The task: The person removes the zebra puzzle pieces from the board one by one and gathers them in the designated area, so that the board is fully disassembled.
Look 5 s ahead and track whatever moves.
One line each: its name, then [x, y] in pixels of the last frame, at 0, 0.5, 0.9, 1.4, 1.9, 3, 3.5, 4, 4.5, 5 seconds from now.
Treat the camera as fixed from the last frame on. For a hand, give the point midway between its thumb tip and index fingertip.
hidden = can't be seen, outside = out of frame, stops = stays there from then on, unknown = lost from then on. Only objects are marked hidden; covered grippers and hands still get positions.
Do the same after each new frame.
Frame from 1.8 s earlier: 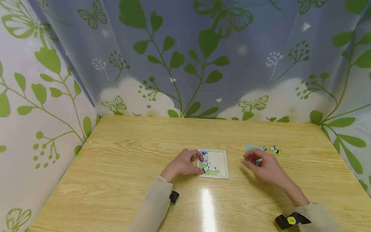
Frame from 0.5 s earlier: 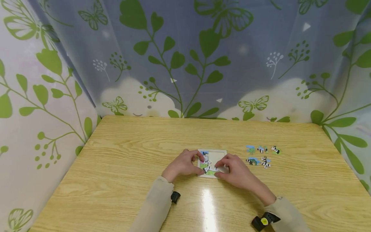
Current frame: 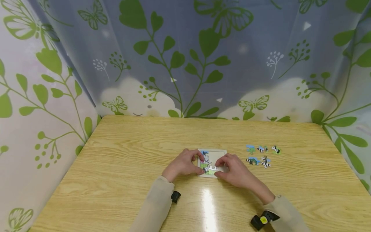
puzzle piece with zebra legs and grass: [212, 170] [213, 171] [217, 168] [234, 164] [257, 161] [279, 162] stops
right hand: [214, 168] [215, 168] [219, 165] [236, 160] [257, 157] [278, 157] [275, 155] [252, 152] [228, 152] [211, 155]

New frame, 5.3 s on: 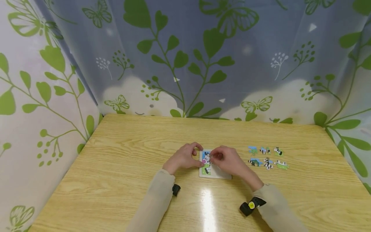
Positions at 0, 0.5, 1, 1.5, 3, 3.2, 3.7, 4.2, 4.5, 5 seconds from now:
blue puzzle piece with zebra ears: [206, 155] [206, 155] [206, 155] [206, 155] [209, 153] [213, 155] [217, 162] [219, 157] [230, 160] [255, 173]
right hand: [210, 156] [209, 157] [209, 156] [209, 156] [212, 154] [217, 154] [217, 161] [220, 156] [231, 155] [253, 165]

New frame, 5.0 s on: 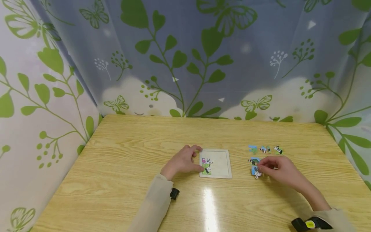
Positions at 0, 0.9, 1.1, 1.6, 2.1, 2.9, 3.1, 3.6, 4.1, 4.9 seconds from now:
puzzle piece with pink zebra muzzle: [207, 161] [207, 161] [207, 161] [207, 161] [207, 161] [206, 160] [207, 161] [209, 160] [229, 162] [267, 171]
right hand: [253, 164] [246, 161] [235, 160] [215, 158] [209, 160] [209, 160] [210, 159] [212, 157] [231, 159] [267, 166]

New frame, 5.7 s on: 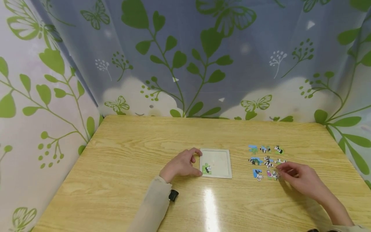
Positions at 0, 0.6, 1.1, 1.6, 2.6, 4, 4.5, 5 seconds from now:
green corner puzzle piece with hoof: [207, 169] [207, 169] [207, 169] [207, 169] [207, 169] [223, 163] [246, 166] [269, 169]
right hand: [272, 169] [254, 161] [231, 158] [213, 163] [209, 167] [225, 160] [246, 162] [267, 164]

